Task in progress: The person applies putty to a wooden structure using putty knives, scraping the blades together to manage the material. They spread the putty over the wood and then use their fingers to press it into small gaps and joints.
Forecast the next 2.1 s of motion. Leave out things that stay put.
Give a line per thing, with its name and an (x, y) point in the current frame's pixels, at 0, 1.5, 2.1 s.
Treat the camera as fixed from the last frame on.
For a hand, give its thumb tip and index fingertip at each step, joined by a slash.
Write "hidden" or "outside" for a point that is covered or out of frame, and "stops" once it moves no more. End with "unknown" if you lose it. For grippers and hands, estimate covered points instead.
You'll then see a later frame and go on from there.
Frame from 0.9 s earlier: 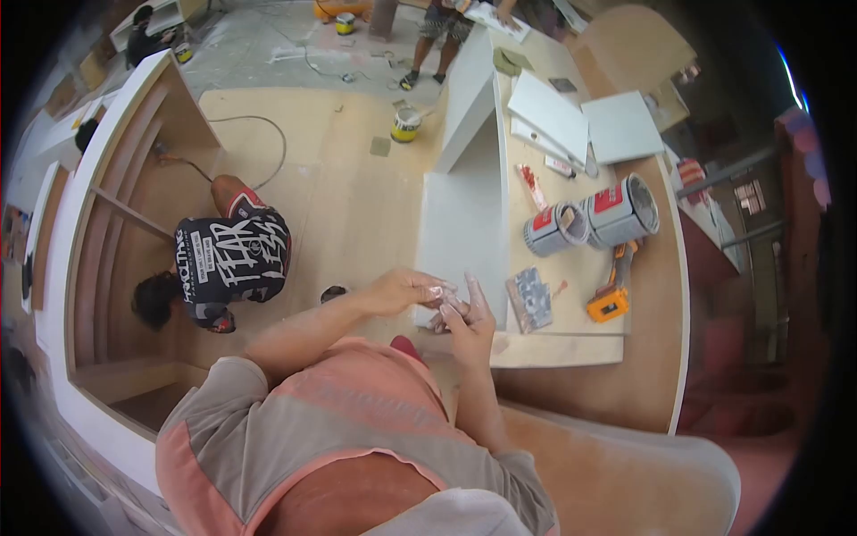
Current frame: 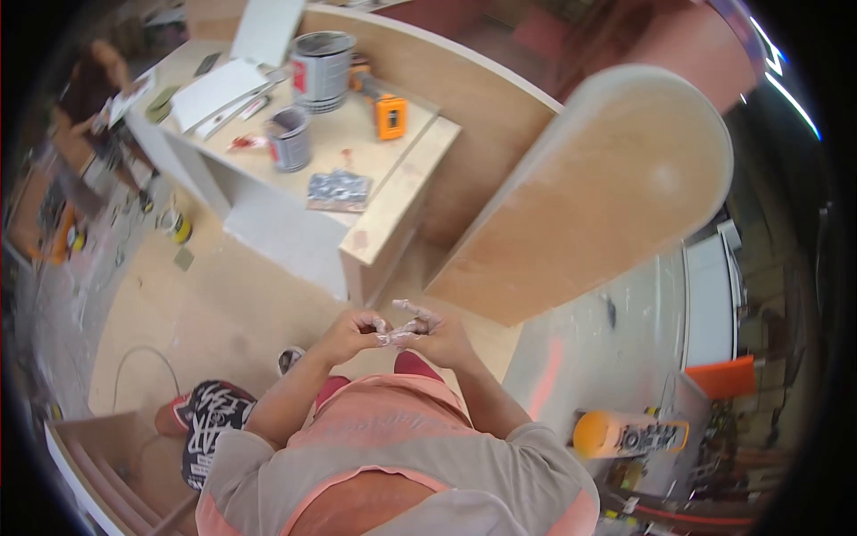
left hand: (388, 343)/(387, 338) (631, 357)/(631, 361) (627, 395)/(626, 395)
right hand: (399, 339)/(396, 306) (635, 364)/(647, 367) (631, 399)/(636, 404)

